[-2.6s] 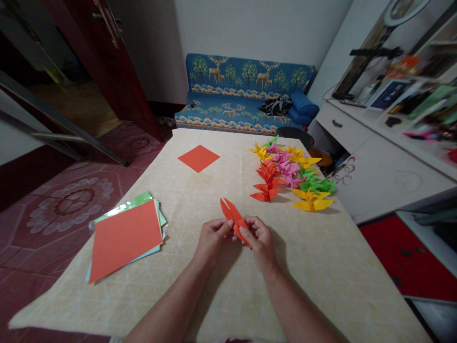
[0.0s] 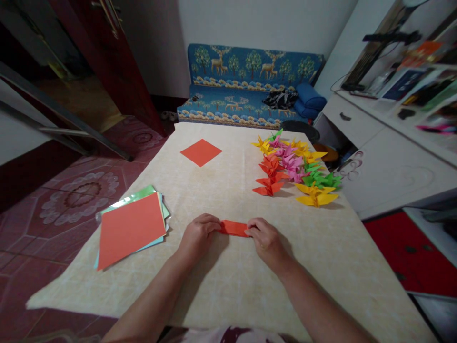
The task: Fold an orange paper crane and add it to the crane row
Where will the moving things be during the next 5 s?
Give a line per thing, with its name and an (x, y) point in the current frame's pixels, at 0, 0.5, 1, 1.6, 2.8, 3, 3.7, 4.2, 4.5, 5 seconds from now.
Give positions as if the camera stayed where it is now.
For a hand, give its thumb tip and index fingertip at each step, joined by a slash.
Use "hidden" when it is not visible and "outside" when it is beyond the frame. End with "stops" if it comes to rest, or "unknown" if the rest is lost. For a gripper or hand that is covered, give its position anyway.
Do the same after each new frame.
partly folded orange paper crane: (233, 228) (239, 229) (236, 228) (235, 229) (228, 209) (231, 211) (233, 216) (233, 221) (236, 222) (237, 219)
left hand: (213, 228)/(224, 231) (231, 235)/(238, 234) (237, 249)/(246, 232) (222, 244)/(232, 232) (228, 210)/(231, 212) (232, 213)/(234, 213) (240, 218)/(238, 221) (236, 214)/(241, 225) (233, 211)/(237, 222) (236, 216)/(235, 217)
right hand: (252, 230)/(244, 235) (252, 232)/(245, 237) (232, 251)/(229, 222) (227, 272)/(242, 229) (231, 218)/(233, 223) (244, 213)/(242, 214) (243, 214)/(242, 227) (240, 215)/(242, 223) (243, 213)/(247, 224) (242, 214)/(242, 219)

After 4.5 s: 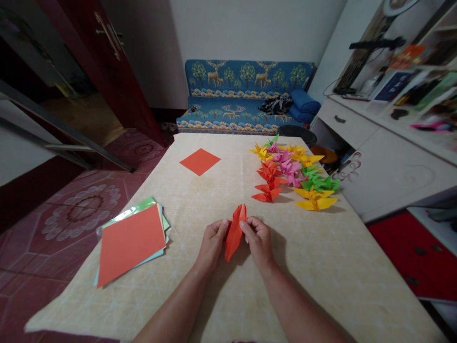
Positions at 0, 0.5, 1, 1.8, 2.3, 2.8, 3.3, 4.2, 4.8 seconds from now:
left hand: (231, 220)/(237, 231) (235, 225)/(234, 226) (233, 225)/(227, 217) (234, 227)/(231, 221) (232, 225)/(234, 219) (238, 230)/(243, 226) (234, 227)/(239, 230) (231, 230)/(233, 240) (232, 234)/(239, 232)
right hand: (242, 222)/(246, 233) (241, 223)/(241, 228) (238, 224)/(238, 227) (241, 223)/(240, 224) (239, 226)/(238, 229) (239, 228)/(240, 236) (237, 226)/(240, 234) (241, 226)/(241, 235) (241, 229)/(243, 231)

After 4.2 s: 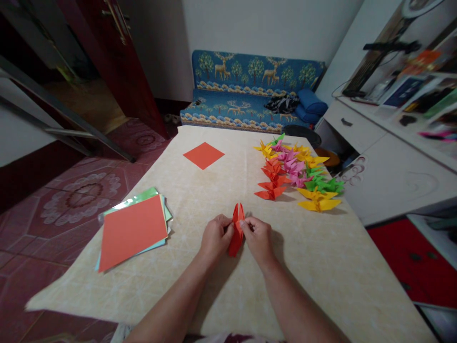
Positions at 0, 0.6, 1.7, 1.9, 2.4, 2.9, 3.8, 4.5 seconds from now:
partly folded orange paper crane: (237, 229) (236, 231) (238, 229) (238, 229) (236, 231) (235, 228) (235, 227) (236, 240)
left hand: (233, 225)/(235, 234) (235, 229)/(241, 227) (236, 239)/(242, 234) (235, 239)/(241, 234) (224, 257)/(237, 245) (233, 271)/(239, 255) (213, 257)/(228, 253) (235, 240)/(239, 228)
right hand: (243, 221)/(243, 230) (243, 224)/(244, 227) (233, 215)/(239, 212) (232, 214)/(238, 211) (233, 199)/(238, 198) (231, 279)/(231, 237) (229, 269)/(226, 235) (252, 285)/(248, 296)

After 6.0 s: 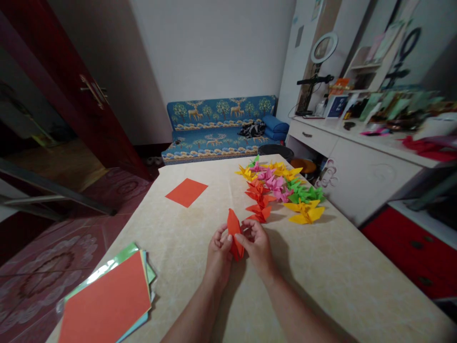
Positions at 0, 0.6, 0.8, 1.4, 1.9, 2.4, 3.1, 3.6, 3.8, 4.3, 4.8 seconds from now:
partly folded orange paper crane: (235, 234) (234, 243) (234, 242) (234, 239) (236, 237) (235, 235) (237, 242) (237, 246) (237, 246) stops
left hand: (234, 234)/(229, 224) (237, 243)/(233, 246) (236, 245)/(233, 254) (233, 240)/(233, 238) (233, 237)/(229, 234) (235, 238)/(230, 232) (237, 240)/(235, 230) (235, 241)/(236, 238) stops
right hand: (238, 233)/(243, 225) (245, 239)/(238, 242) (245, 242)/(238, 248) (243, 237)/(239, 237) (242, 233)/(244, 228) (238, 236)/(240, 232) (239, 238)/(238, 231) (243, 240)/(239, 242) (243, 241)/(240, 242) (244, 242)/(237, 242) (239, 235)/(240, 228)

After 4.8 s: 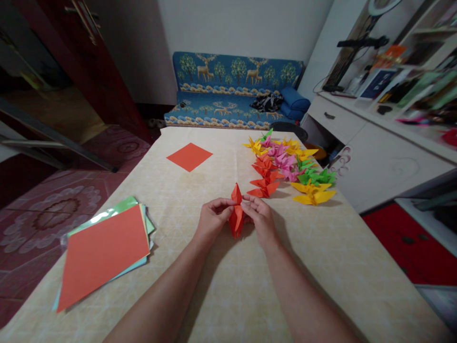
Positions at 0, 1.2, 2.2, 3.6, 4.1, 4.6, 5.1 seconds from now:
partly folded orange paper crane: (236, 211) (235, 199) (239, 218) (236, 211) (236, 219) (235, 218) (236, 213)
right hand: (242, 203)/(243, 198) (245, 203)/(237, 203) (245, 208)/(241, 206) (240, 208)/(241, 209) (245, 209)/(238, 206) (245, 210)/(233, 208) (246, 209)/(240, 201)

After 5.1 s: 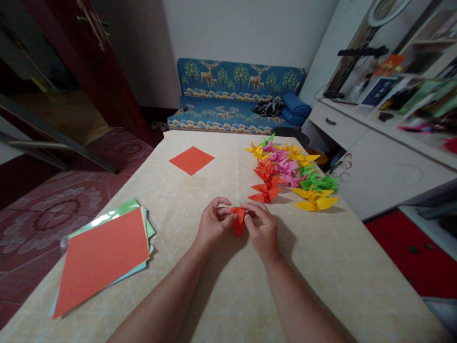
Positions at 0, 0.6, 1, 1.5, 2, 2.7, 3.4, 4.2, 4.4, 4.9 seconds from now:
partly folded orange paper crane: (238, 218) (238, 220) (238, 221) (238, 221) (239, 222) (240, 215) (236, 205) stops
left hand: (241, 214)/(230, 206) (241, 213)/(238, 208) (240, 214)/(239, 210) stops
right hand: (248, 214)/(241, 206) (245, 211)/(244, 209) (244, 211)/(243, 210) (244, 213)/(244, 214) (248, 212)/(247, 218) (248, 210)/(248, 214) (239, 213)/(238, 216) (244, 210)/(247, 216) (245, 210)/(246, 218) (243, 211)/(244, 207)

